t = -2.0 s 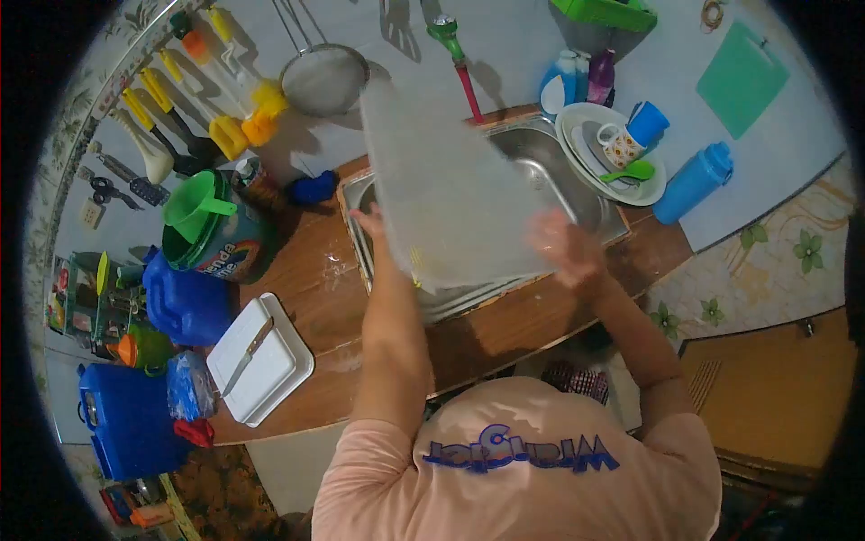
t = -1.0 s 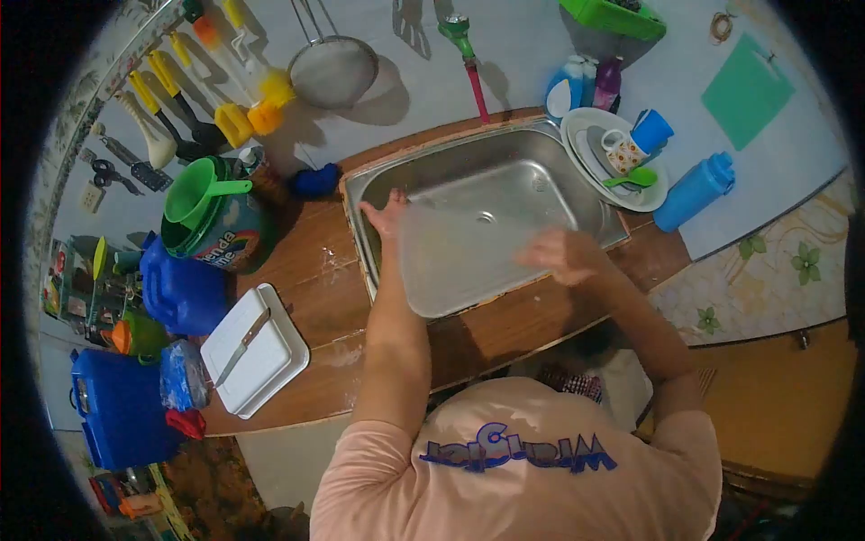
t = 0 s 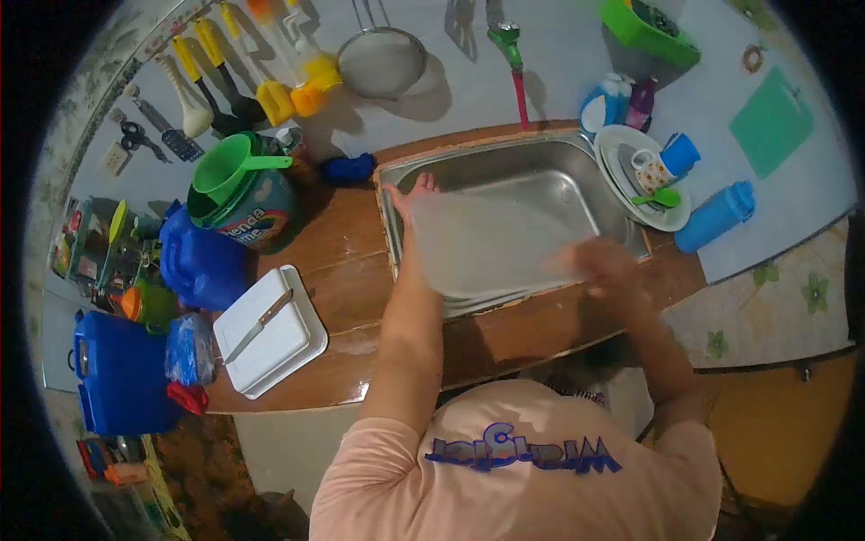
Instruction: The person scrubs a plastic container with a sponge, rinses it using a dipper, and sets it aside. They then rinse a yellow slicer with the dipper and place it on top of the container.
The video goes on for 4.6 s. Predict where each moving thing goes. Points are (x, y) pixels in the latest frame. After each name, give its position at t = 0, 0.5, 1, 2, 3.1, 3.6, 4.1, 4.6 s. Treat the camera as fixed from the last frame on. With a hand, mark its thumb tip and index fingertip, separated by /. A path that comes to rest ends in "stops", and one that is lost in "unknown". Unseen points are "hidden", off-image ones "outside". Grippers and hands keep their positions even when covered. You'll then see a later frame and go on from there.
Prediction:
clear plastic container: (493, 246) (511, 171) (482, 177) (292, 326) (262, 326) stops
yellow slicer: (450, 246) (450, 246) (450, 246) (450, 246) (450, 246) (453, 250) (464, 209) (463, 196)
green dipper: (224, 168) (224, 168) (224, 168) (224, 168) (224, 168) (217, 162) (206, 166) (298, 150)
left hand: (383, 179)/(429, 170) (450, 197)/(453, 187) (422, 238)/(434, 211) (236, 359)/(231, 346) (258, 209)/(265, 203) (219, 177)/(224, 183) (181, 189)/(185, 191) (251, 200)/(264, 195)
right hand: (592, 259)/(586, 242) (594, 199)/(589, 186) (613, 171)/(594, 160) (362, 298)/(358, 274) (444, 237)/(467, 218) (460, 232)/(457, 230) (469, 207)/(469, 176) (466, 192)/(452, 163)

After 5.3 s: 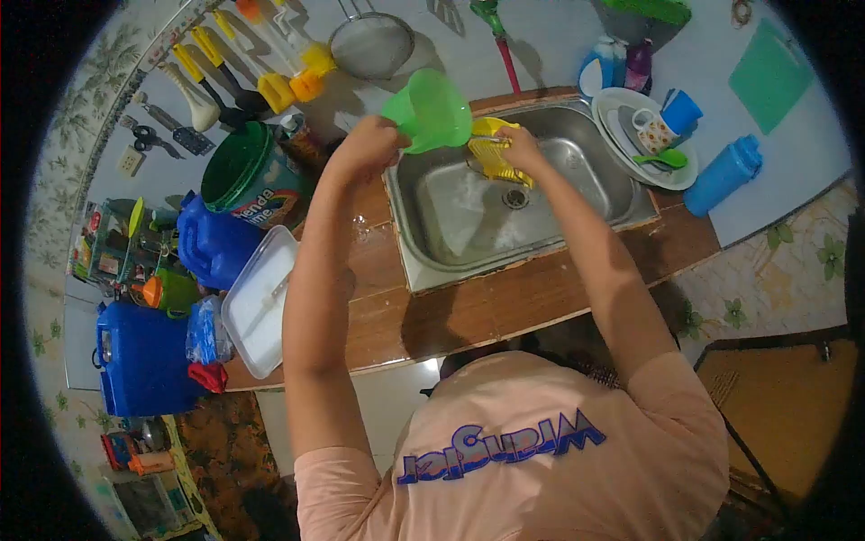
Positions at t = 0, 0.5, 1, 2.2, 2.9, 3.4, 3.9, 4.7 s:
yellow slicer: (497, 151) (511, 158) (502, 161) (479, 147) (499, 163) (476, 175) (480, 169) (497, 173)
green dipper: (428, 114) (400, 131) (452, 121) (441, 100) (229, 133) (232, 162) (227, 144) (414, 144)
left hand: (405, 139)/(400, 146) (374, 152)/(369, 162) (422, 148)/(420, 150) (424, 163)/(420, 150) (238, 180)/(227, 175) (225, 181)/(214, 185) (192, 191)/(195, 184) (383, 173)/(378, 166)
right hand: (501, 149)/(498, 134) (545, 148)/(538, 135) (513, 164)/(521, 157) (485, 167)/(480, 159) (505, 154)/(504, 132) (487, 228)/(472, 218) (488, 222)/(477, 212) (493, 220)/(479, 203)

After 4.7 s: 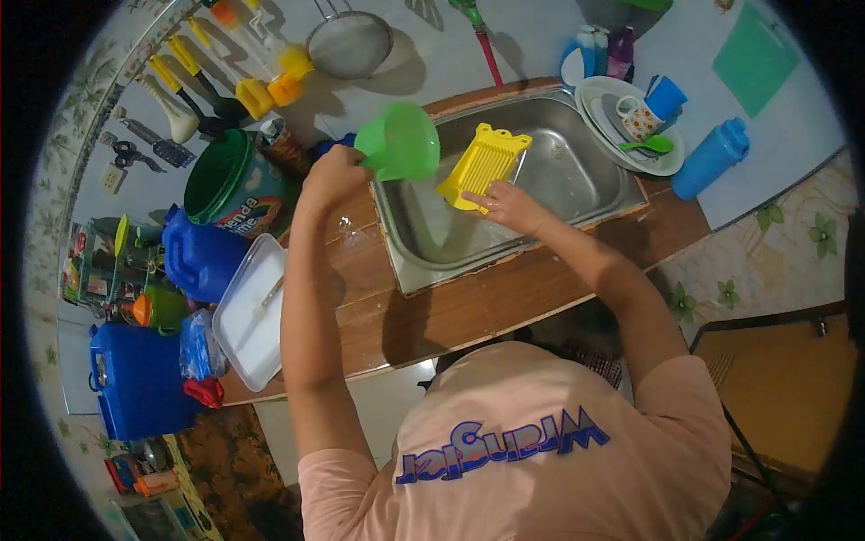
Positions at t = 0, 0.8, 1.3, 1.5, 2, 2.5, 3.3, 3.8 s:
yellow slicer: (484, 168) (453, 139) (455, 168) (432, 175) (260, 294) (243, 300) stops
green dipper: (399, 142) (433, 94) (196, 143) (180, 170) (198, 180) stops
blue cloth: (328, 147) (328, 147) (328, 147) (328, 147) (328, 147) (328, 147) (319, 225) (333, 182)
left hand: (369, 173)/(363, 166) (408, 169)/(406, 150) (221, 209)/(208, 195) (199, 214)/(191, 209) (203, 200)/(190, 203) (268, 295)/(251, 291) (285, 291)/(272, 278) (294, 290)/(284, 277)
right hand: (482, 215)/(468, 199) (464, 145)/(460, 129) (485, 163)/(478, 165) (466, 159)/(458, 164) (261, 261)/(270, 235) (264, 262)/(268, 254) (327, 242)/(323, 234) (321, 208)/(313, 198)

